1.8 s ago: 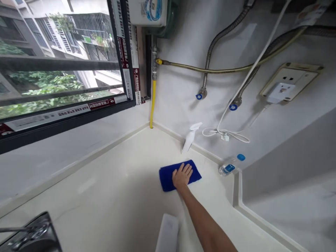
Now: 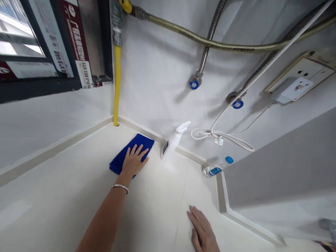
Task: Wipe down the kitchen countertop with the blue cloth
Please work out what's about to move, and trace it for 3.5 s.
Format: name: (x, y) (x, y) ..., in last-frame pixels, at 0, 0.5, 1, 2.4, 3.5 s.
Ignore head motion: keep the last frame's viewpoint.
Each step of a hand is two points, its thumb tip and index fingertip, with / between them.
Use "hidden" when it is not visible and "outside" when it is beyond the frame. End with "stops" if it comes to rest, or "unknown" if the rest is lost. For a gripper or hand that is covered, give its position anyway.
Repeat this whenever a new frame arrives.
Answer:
blue cloth: (132, 155) (93, 162) outside outside (84, 206)
left hand: (148, 158)/(148, 150) (115, 159)/(112, 150) (54, 235)/(50, 213) outside (113, 193)/(104, 181)
right hand: (197, 230)/(190, 215) (198, 231)/(191, 215) (197, 232)/(192, 218) (196, 237)/(193, 220) (199, 231)/(192, 214)

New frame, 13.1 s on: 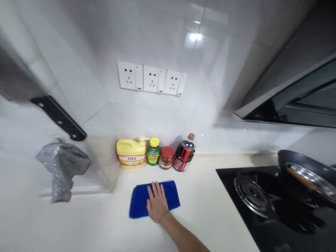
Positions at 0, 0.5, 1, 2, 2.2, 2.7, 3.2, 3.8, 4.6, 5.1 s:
blue cloth: (154, 199) outside outside outside outside outside outside outside outside outside
right hand: (146, 200)/(149, 187) outside/(197, 237) outside/(230, 250) outside outside outside/(219, 251) outside outside outside (213, 241)/(209, 222)

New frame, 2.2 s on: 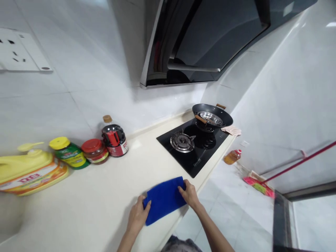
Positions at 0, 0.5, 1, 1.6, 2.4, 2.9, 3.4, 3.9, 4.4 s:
blue cloth: (165, 200) (152, 211) (153, 209) (156, 209) (150, 214) (152, 210) (154, 179) (130, 170) (141, 225)
left hand: (148, 200)/(146, 199) (136, 205)/(140, 206) (144, 207)/(142, 200) (147, 204)/(149, 203) (145, 213)/(144, 204) (126, 217)/(125, 210) (79, 231)/(65, 226) (82, 230)/(65, 224) (79, 228)/(67, 223)
right hand: (180, 186)/(180, 184) (159, 201)/(157, 198) (163, 215)/(161, 201) (165, 205)/(164, 197) (156, 207)/(153, 204) (151, 195)/(147, 184) (148, 182)/(143, 172) (120, 173)/(122, 163) (130, 241)/(123, 222)

